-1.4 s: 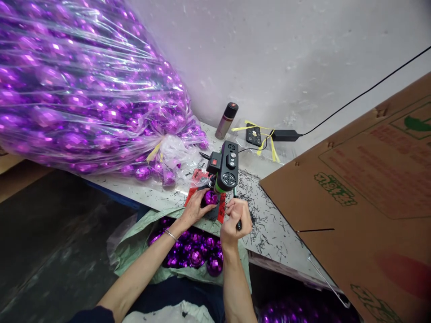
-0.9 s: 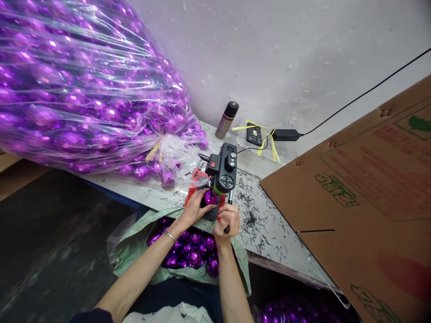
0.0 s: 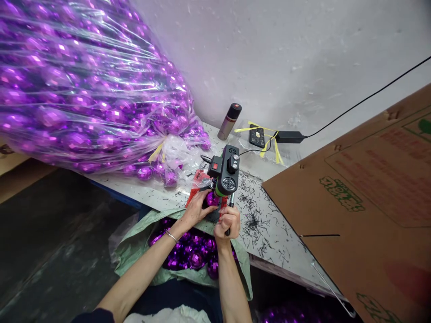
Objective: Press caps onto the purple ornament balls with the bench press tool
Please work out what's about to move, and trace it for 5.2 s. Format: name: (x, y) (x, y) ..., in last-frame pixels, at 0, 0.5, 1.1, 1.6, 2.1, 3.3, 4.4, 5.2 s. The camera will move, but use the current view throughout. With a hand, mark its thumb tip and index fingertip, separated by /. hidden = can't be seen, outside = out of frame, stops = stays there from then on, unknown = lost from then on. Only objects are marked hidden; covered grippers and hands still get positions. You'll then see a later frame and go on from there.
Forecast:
black-handled press lever: (228, 231) (235, 231) (227, 230) (227, 230) (227, 230) (239, 229) (225, 230) (246, 224)
right hand: (228, 219)/(218, 221) (234, 214)/(223, 220) (227, 217)/(218, 221) (226, 219)/(218, 221) (226, 219)/(218, 221) (236, 212)/(225, 220) (225, 219)/(217, 220) (242, 203)/(231, 216)

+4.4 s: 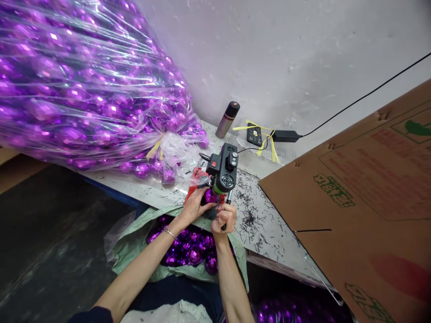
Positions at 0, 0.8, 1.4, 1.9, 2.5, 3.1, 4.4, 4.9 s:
purple faceted ornament ball: hidden hidden hidden hidden (185, 177) (187, 194) (201, 194) (210, 197)
black-handled press lever: (224, 226) (245, 219) (238, 223) (236, 223) (237, 223) (237, 224) (241, 221) (241, 222)
left hand: (214, 203)/(211, 188) (214, 205)/(210, 189) (184, 244)/(191, 227) (179, 169)/(185, 165) (188, 180)/(187, 168) (190, 198)/(188, 186) (206, 197)/(200, 186) (213, 202)/(210, 188)
right hand: (224, 215)/(215, 217) (241, 199)/(230, 212) (236, 204)/(225, 214) (235, 205)/(224, 215) (235, 205)/(225, 215) (235, 205)/(224, 216) (237, 202)/(227, 212) (237, 203)/(228, 214)

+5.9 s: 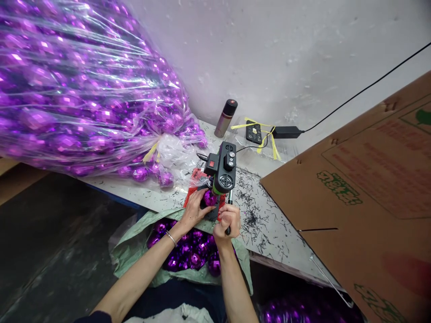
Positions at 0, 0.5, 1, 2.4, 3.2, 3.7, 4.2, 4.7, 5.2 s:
black-handled press lever: (228, 230) (227, 230) (223, 229) hidden (242, 221) (235, 225) (233, 229) stops
left hand: (214, 206)/(210, 190) (214, 205)/(210, 190) (213, 204)/(209, 189) (213, 204)/(209, 190) (211, 207)/(204, 189) (193, 228)/(196, 216) (179, 147)/(180, 133) (180, 146)/(180, 136) (193, 172)/(187, 167)

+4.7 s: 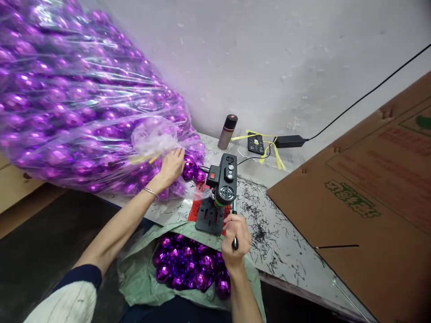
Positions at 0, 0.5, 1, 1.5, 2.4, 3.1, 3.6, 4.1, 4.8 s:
purple faceted ornament ball: hidden hidden (185, 180) (205, 209) (215, 211) (215, 211) (215, 210) (208, 242) hidden
black-handled press lever: (235, 243) (235, 244) (236, 243) (246, 233) (232, 245) (232, 245) (239, 243) (241, 239) (237, 242)
left hand: (184, 160)/(184, 151) (198, 184)/(192, 180) (185, 181)/(187, 174) (208, 213)/(203, 202) (218, 217)/(213, 202) (219, 218)/(213, 202) (219, 219)/(212, 202) (210, 254)/(206, 229) (210, 184)/(209, 176)
right hand: (233, 224)/(223, 234) (232, 224)/(223, 234) (232, 224)/(223, 234) (239, 212)/(231, 224) (230, 228)/(221, 232) (230, 230)/(221, 233) (236, 223)/(226, 232) (236, 218)/(227, 230) (234, 222)/(224, 233)

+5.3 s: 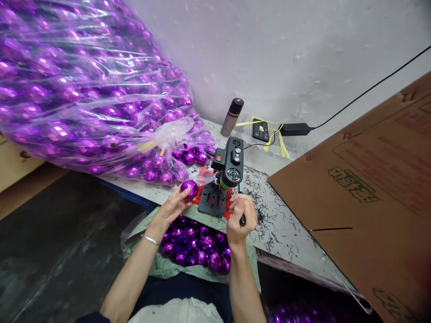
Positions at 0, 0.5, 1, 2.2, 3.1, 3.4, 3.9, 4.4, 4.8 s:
purple faceted ornament ball: (189, 189) (206, 195) (214, 194) (217, 195) (217, 194) (204, 222) hidden hidden hidden
purple faceted ornament ball: hidden hidden hidden hidden hidden hidden hidden (204, 160) (191, 182)
black-handled press lever: (242, 219) (249, 215) (247, 217) (235, 225) (248, 218) (247, 219) (242, 221) (240, 222) (247, 218)
left hand: (190, 187)/(193, 182) (209, 195)/(206, 186) (219, 200)/(214, 188) (220, 201)/(215, 188) (220, 200)/(215, 187) (206, 232)/(205, 213) (196, 168)/(200, 162) (207, 165)/(208, 157) (189, 179)/(194, 177)
right hand: (240, 201)/(229, 211) (243, 195)/(234, 208) (242, 199)/(233, 209) (234, 210)/(225, 214) (244, 200)/(232, 210) (243, 200)/(232, 211) (240, 203)/(229, 213) (239, 204)/(228, 214) (243, 199)/(232, 209)

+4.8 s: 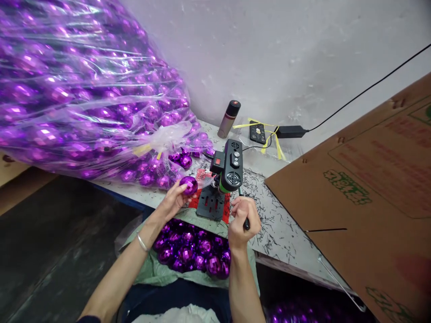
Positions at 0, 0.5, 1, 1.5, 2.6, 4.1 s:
purple faceted ornament ball: (189, 186) (209, 196) (214, 197) stops
black-handled press lever: (246, 223) (245, 225) (245, 226) (236, 229) (228, 227) (225, 226)
left hand: (187, 183)/(191, 180) (214, 201)/(206, 188) (216, 206)/(212, 189) stops
right hand: (242, 204)/(231, 214) (241, 206)/(231, 215) (240, 207)/(230, 216) (235, 212)/(225, 217) (229, 217)/(220, 219) (222, 214)/(218, 216)

